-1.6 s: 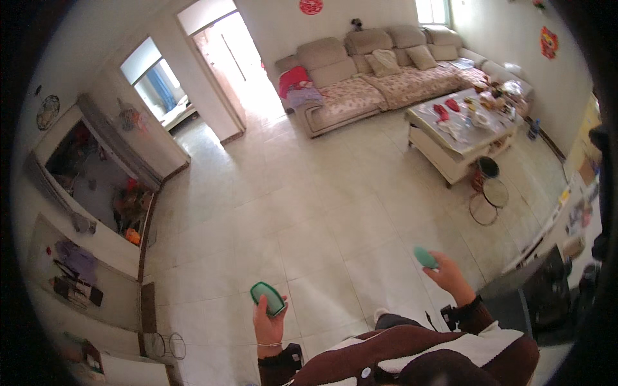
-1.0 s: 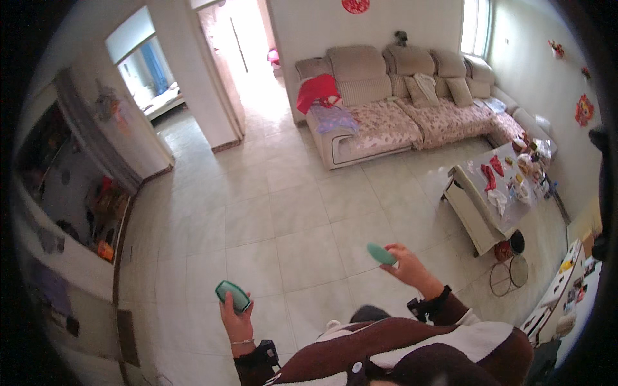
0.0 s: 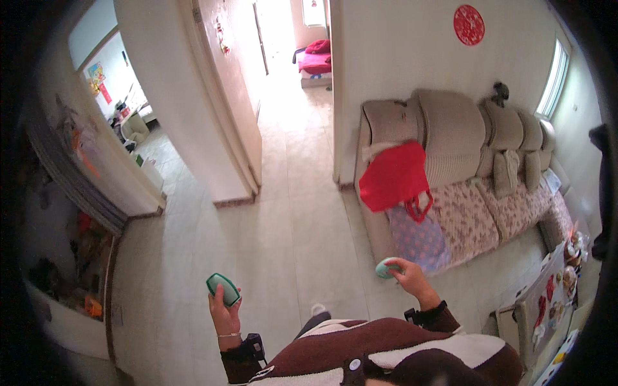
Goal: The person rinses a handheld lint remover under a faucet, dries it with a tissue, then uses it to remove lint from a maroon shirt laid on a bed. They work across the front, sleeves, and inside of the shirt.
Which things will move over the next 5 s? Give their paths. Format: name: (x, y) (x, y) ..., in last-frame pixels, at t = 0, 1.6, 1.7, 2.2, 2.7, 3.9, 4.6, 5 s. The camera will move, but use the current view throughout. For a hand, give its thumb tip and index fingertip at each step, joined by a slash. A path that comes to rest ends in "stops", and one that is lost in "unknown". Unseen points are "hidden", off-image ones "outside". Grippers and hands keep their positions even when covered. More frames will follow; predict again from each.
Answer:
mint green lint roller: (223, 289) (292, 58) (289, 55) (313, 48) (334, 45) (336, 63) stops
mint green slotted cover: (387, 268) (320, 64) (322, 56) (343, 51) (364, 49) (345, 62) stops
smartphone: hidden (357, 60) (357, 60) (357, 60) (357, 60) (357, 60) (361, 66) (381, 62)
left hand: (220, 285)/(221, 283) (291, 57)/(292, 59) (288, 53)/(289, 55) (313, 46)/(314, 48) (334, 43)/(335, 45) (335, 62)/(336, 64) stops
right hand: (390, 270)/(387, 261) (322, 71)/(322, 71) (324, 62)/(324, 62) (346, 56)/(347, 55) (367, 53)/(369, 52) (347, 65)/(345, 66) (362, 69)/(366, 68) (381, 65)/(386, 63)

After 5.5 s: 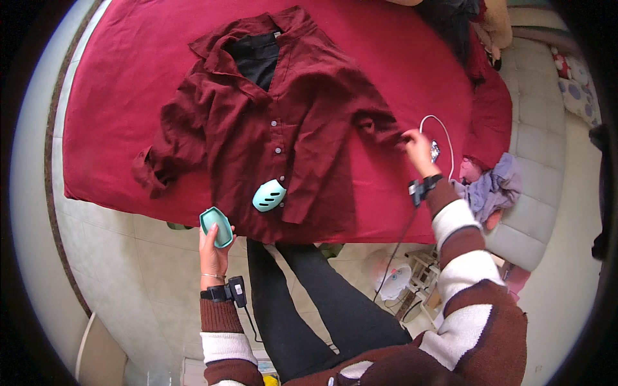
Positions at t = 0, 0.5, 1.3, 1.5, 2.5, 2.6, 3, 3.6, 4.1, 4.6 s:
mint green lint roller: (216, 227) (219, 230) (209, 247) (215, 243) (224, 258) (226, 260) (228, 252) (224, 247) (258, 269) (336, 243)
mint green slotted cover: (269, 195) (269, 195) (269, 195) (269, 195) (269, 195) (269, 195) (269, 195) (269, 196) (423, 138) (425, 120)
maroon button-up shirt: (278, 130) (282, 134) (283, 147) (283, 150) (295, 152) (299, 161) (296, 157) stops
left hand: (212, 224)/(212, 215) (215, 228)/(213, 218) (210, 244)/(205, 236) (217, 243)/(211, 231) (232, 259)/(225, 246) (232, 263)/(226, 250) (235, 255)/(225, 242) (229, 249)/(218, 236) (259, 276)/(248, 247) (335, 251)/(322, 229)
right hand: (410, 142)/(404, 134) (378, 167)/(392, 155) (365, 201)/(367, 197) (365, 205)/(365, 199) (389, 198)/(387, 191) (387, 201)/(388, 197) (385, 205)/(392, 200) (282, 195)/(259, 175) (431, 132)/(429, 129) (362, 185)/(342, 176)

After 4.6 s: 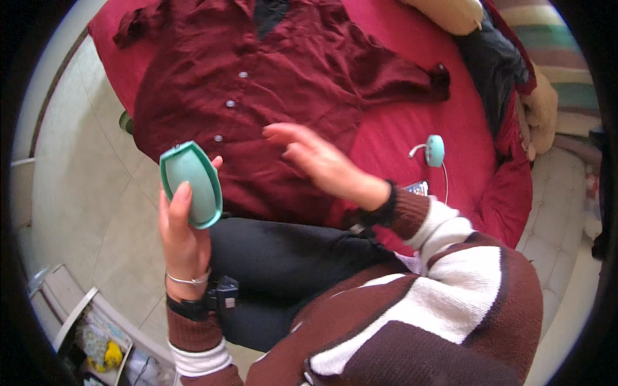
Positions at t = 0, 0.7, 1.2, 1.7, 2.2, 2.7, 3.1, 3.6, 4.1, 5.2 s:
mint green lint roller: (191, 184) (343, 124) (293, 160) (349, 80) (360, 76) (347, 98) (337, 190) (385, 209) hidden (295, 31)
left hand: (174, 183)/(191, 158) (314, 187)/(295, 156) (328, 221)/(313, 195) (331, 219)/(317, 196) (326, 230)/(314, 210) (329, 224)/(314, 205) (180, 345)/(161, 339) (256, 351)/(247, 349) (227, 365)/(220, 366) (261, 184)/(231, 155)
right hand: (290, 153)/(274, 132) (368, 115)/(334, 111) (305, 175)/(291, 152) (345, 92)/(354, 65) (361, 88)/(366, 62) (350, 114)/(351, 86) (350, 204)/(337, 176) (391, 224)/(391, 194) unknown

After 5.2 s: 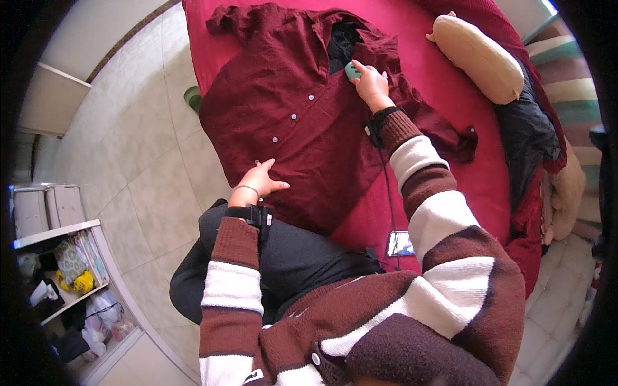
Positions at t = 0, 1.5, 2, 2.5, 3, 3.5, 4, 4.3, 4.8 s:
mint green lint roller: (353, 71) (335, 129) (339, 62) (356, 38) (349, 54) (328, 130) (351, 113) (364, 138) (350, 188)
left hand: (287, 189)/(271, 158) (276, 191)/(241, 155) (276, 191)/(245, 155) (280, 192)/(248, 157) (280, 191)/(248, 156) (274, 190)/(244, 154) (270, 189)/(242, 152) (266, 186)/(239, 149) (331, 234)/(322, 211)
right hand: (350, 82)/(346, 64) (344, 137)/(333, 116) (346, 74)/(341, 52) (356, 49)/(353, 30) (353, 63)/(347, 44) (337, 143)/(324, 122) (359, 128)/(348, 105) (369, 154)/(362, 132) (356, 198)/(347, 175)

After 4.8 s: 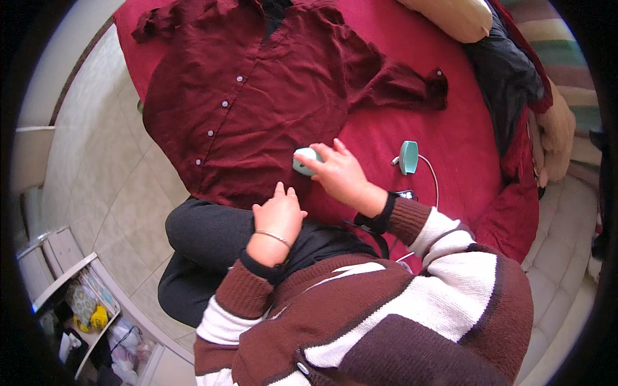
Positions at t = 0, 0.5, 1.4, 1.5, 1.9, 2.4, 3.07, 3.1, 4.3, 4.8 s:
mint green lint roller: (307, 161) (359, 67) (268, 136) (269, 93) (208, 96) (159, 106) (152, 120) (148, 118) (201, 72) (221, 101)
left hand: (298, 214)/(285, 191) (310, 212)/(293, 199) (291, 207)/(271, 192) (295, 209)/(274, 193) (255, 167)/(228, 150) (272, 170)/(239, 150) (270, 165)/(241, 146) (270, 165)/(242, 146) (256, 159)/(229, 136) (256, 158)/(229, 137)
right hand: (318, 170)/(300, 149) (360, 84)/(354, 60) (283, 141)/(255, 129) (282, 102)/(259, 89) (229, 99)/(198, 93) (169, 100)/(152, 108) (159, 118)/(146, 125) (158, 119)/(145, 126) (215, 76)/(190, 69) (237, 99)/(207, 91)

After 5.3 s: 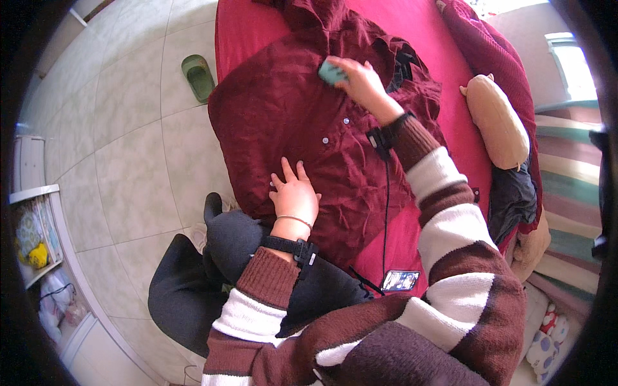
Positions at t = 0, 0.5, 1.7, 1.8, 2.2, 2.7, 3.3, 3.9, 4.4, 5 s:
mint green lint roller: (332, 71) (319, 61) (304, 40) (308, 32) (230, 71) (229, 94) (329, 86) (296, 71) (317, 44) (349, 181)
maroon button-up shirt: (325, 138) (325, 138) (314, 138) (312, 135) (327, 114) (320, 124) (330, 135) stops
left hand: (315, 195)/(297, 161) (316, 196)/(298, 161) (206, 97)/(207, 99) (205, 95)/(204, 98) (191, 100)/(192, 104) (189, 98)/(192, 107) (271, 126)/(259, 94) (315, 182)/(318, 150) (319, 178)/(318, 147) (325, 207)/(317, 164)
right hand: (335, 86)/(325, 61) (324, 71)/(312, 50) (308, 53)/(304, 29) (307, 45)/(306, 21) (234, 81)/(224, 63) (238, 107)/(226, 83) (335, 99)/(328, 71) (310, 85)/(295, 61) (322, 62)/(314, 35) (353, 198)/(353, 173)

